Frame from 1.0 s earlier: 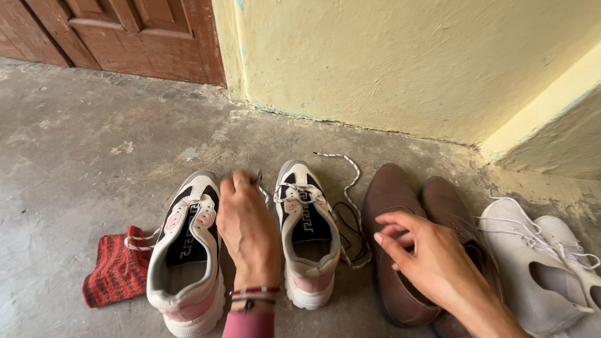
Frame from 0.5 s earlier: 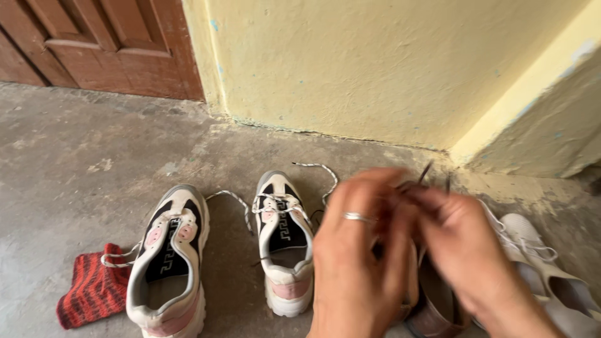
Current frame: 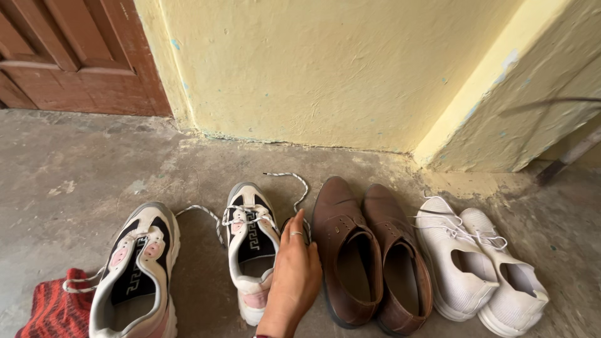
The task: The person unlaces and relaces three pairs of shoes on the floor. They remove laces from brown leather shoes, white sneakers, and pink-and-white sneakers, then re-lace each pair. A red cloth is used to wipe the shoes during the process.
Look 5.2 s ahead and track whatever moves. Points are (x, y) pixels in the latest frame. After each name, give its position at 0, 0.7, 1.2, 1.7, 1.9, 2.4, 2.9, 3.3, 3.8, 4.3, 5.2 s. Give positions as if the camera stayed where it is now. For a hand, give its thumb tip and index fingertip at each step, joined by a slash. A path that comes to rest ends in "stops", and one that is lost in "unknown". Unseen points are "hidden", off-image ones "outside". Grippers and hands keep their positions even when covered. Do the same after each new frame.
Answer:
dark brown shoelace: (549, 101) (406, 257) (408, 261) (345, 234) (351, 247) (332, 244) (359, 216) (362, 193) (348, 233) (342, 234) (332, 249)
pink-and-white sneaker: (253, 249) (208, 239) stops
brown leather shoe: (345, 249) (345, 249) (319, 253) (313, 267) (313, 267) (313, 267) (313, 267) (313, 267) (313, 267) (313, 267) (313, 260)
brown leather shoe: (396, 257) (396, 257) (371, 252) (366, 262) stops
left hand: (310, 246)/(297, 213) (322, 246)/(296, 234) (316, 292)/(302, 250) (357, 241)/(345, 213) (332, 231)/(329, 220) (307, 223)/(312, 193) (319, 233)/(320, 224) (282, 211)/(291, 221) (337, 240)/(336, 233) (330, 236)/(334, 226) (309, 283)/(313, 246)
right hand: (594, 155)/(563, 155) (418, 264)/(406, 255) (356, 282)/(360, 277) (357, 246)/(345, 224) (347, 236)/(340, 223) (348, 246)/(339, 221) (399, 190)/(381, 183) (434, 181)/(424, 164) (362, 235)/(353, 224) (357, 235)/(348, 212) (342, 246)/(342, 249)

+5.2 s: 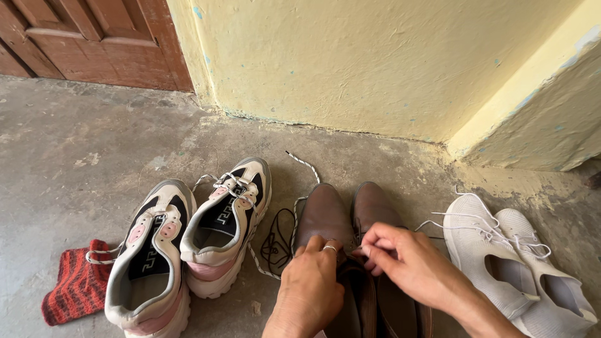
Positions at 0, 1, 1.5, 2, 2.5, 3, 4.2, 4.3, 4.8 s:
dark brown shoelace: (357, 250) (361, 237) (344, 242) (343, 242) (338, 228) (339, 229) (349, 239) stops
left hand: (331, 285)/(336, 245) (359, 276)/(330, 238) (320, 261)/(334, 243) (339, 248)/(335, 234) (283, 231)/(281, 219) (324, 252)/(319, 252) (321, 257)/(321, 251) (321, 254)/(320, 250) (323, 262)/(321, 251)
right hand: (369, 248)/(369, 251) (363, 232)/(356, 230) (354, 240)/(351, 233) (348, 247)/(347, 232) (351, 256)/(349, 248) (347, 259)/(346, 252) (346, 264)/(344, 253) stops

